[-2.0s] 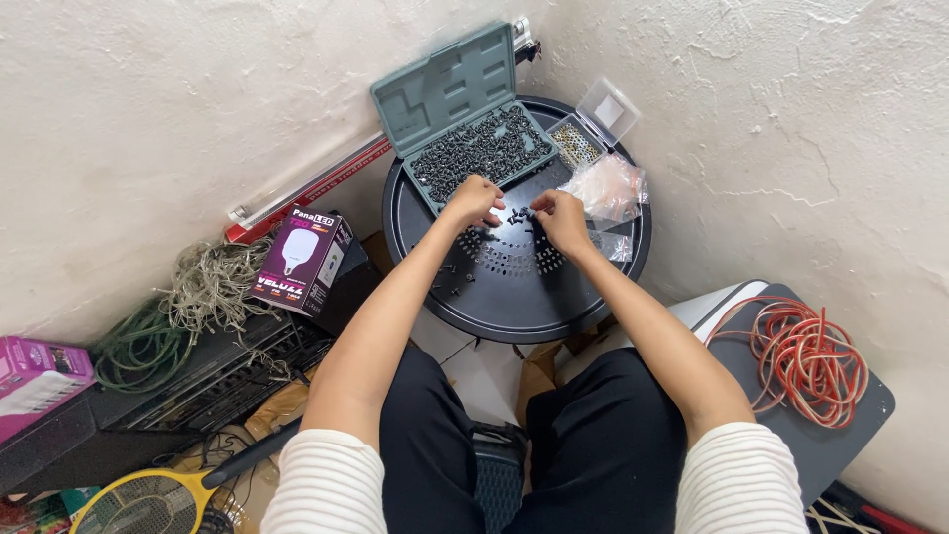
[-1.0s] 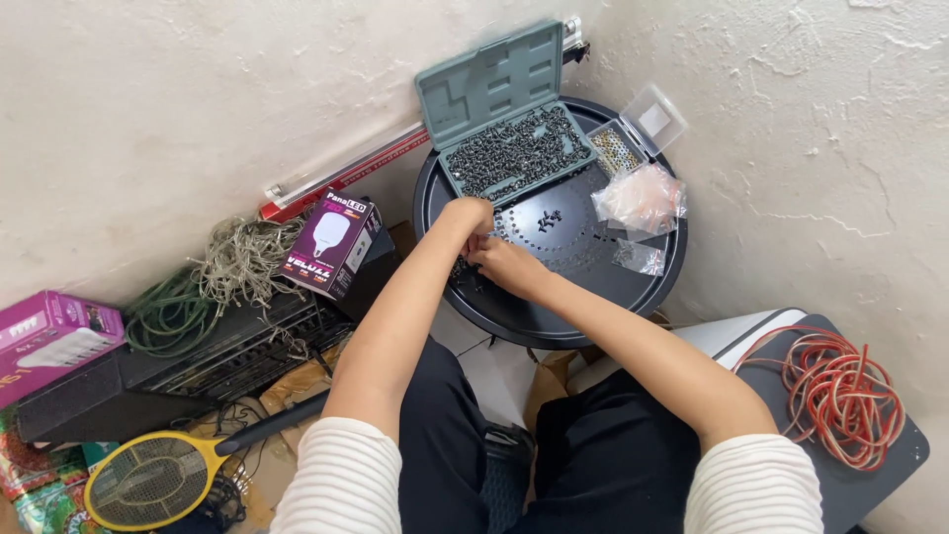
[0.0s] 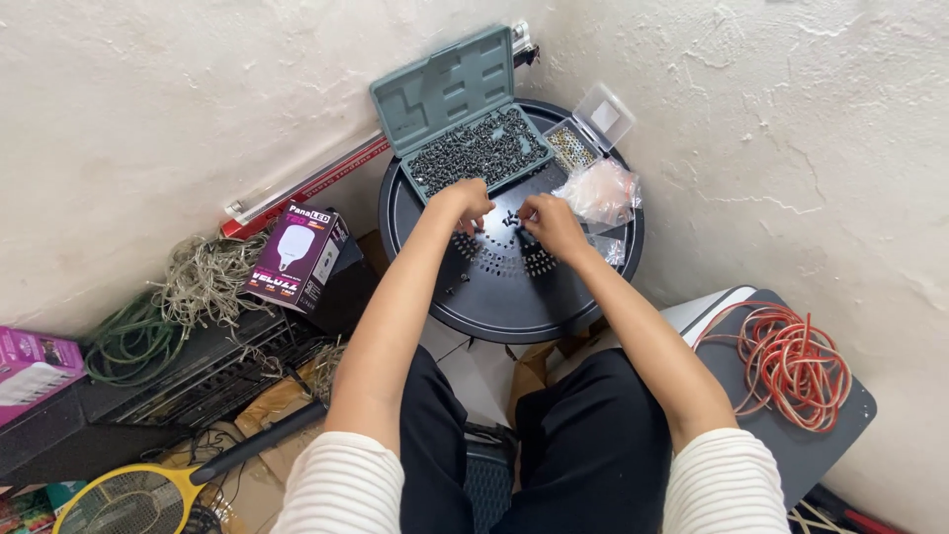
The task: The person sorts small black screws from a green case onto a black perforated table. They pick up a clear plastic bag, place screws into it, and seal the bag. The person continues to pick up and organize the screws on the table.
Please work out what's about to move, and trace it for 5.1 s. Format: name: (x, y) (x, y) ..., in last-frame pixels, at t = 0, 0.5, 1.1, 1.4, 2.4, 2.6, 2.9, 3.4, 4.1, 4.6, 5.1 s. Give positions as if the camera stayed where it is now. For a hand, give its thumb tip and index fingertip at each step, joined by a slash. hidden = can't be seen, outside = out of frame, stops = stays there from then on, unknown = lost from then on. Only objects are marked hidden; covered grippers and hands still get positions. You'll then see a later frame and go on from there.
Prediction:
left hand: (487, 207)/(481, 218) (492, 208)/(486, 217) (501, 217)/(492, 210) (498, 197)/(495, 192) (494, 216)/(485, 215) (493, 216)/(481, 215) (492, 219)/(479, 215) (492, 221)/(480, 217) (496, 219)/(487, 218) (526, 209)/(540, 186) (503, 205)/(514, 183)
right hand: (526, 224)/(524, 221) (537, 221)/(528, 207) (528, 220)/(529, 213) (528, 231)/(528, 220) (531, 221)/(531, 217) (531, 221)/(532, 217) (523, 218)/(521, 215) (526, 212)/(517, 211) (538, 206)/(527, 203) (604, 198)/(610, 171) (601, 171)/(596, 170)

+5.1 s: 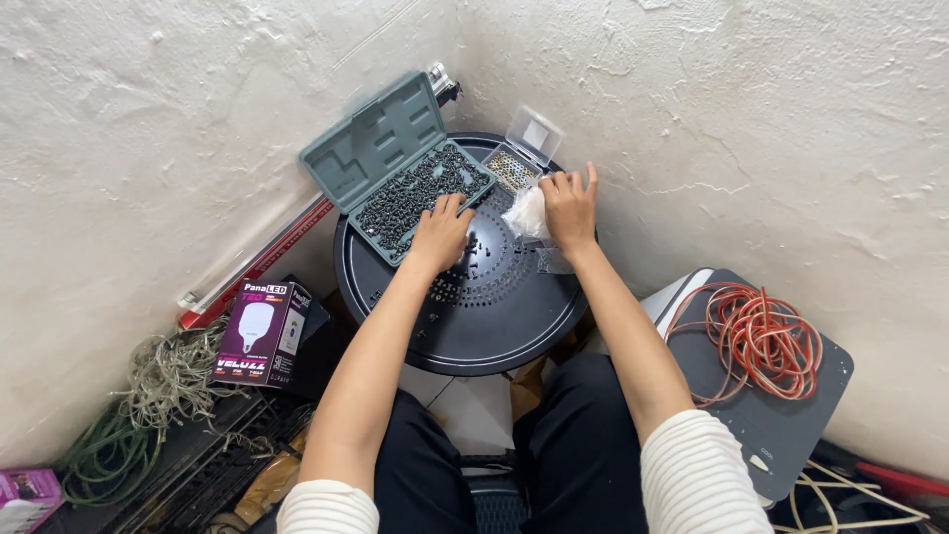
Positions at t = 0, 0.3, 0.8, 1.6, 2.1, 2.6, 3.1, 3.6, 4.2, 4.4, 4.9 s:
small clear plastic bag: (526, 212) (491, 195) (467, 204) (463, 204) (457, 201) (464, 208) (463, 210) (465, 204) (464, 195) (464, 196) (466, 206)
left hand: (463, 236)/(468, 214) (474, 212)/(458, 176) (453, 204)/(450, 203) (441, 215)/(437, 216) (461, 215)/(453, 213) (466, 215)/(461, 217) (456, 217)/(457, 217) (463, 209)/(462, 211) stops
right hand: (547, 186)/(542, 186) (507, 195)/(490, 197) (477, 221)/(481, 196) (483, 206)/(492, 191) (460, 213)/(466, 201) (462, 219)/(465, 205) (467, 215)/(462, 204) (468, 207)/(468, 192) (468, 210)/(463, 196) (467, 207)/(464, 196) (474, 205)/(474, 201)

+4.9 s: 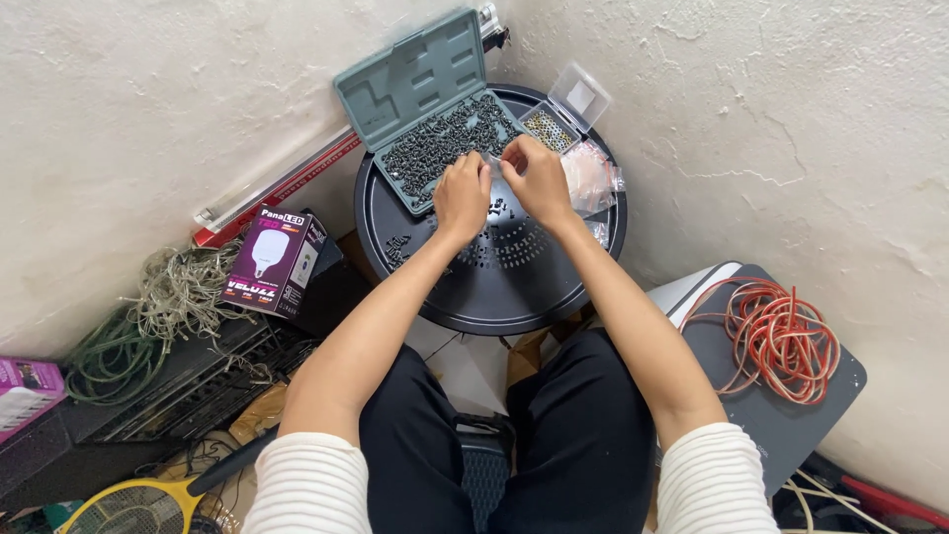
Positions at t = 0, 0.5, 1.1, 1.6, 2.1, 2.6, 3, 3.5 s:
small clear plastic bag: (494, 166) (493, 163) (498, 151) (501, 148) (502, 156) (494, 166) (470, 159) (475, 170)
left hand: (486, 169)/(482, 174) (487, 169)/(482, 178) (490, 165)/(488, 169) (462, 154)/(462, 141) (512, 179)/(498, 139) (508, 173)/(493, 151) (456, 133)/(487, 134) (458, 142)/(497, 145)
right hand: (503, 166)/(504, 162) (504, 164)/(497, 172) (501, 163)/(495, 162) (528, 139)/(512, 145) (523, 135)/(499, 160) (524, 138)/(497, 159) (514, 172)/(514, 168) (520, 214)/(522, 210)

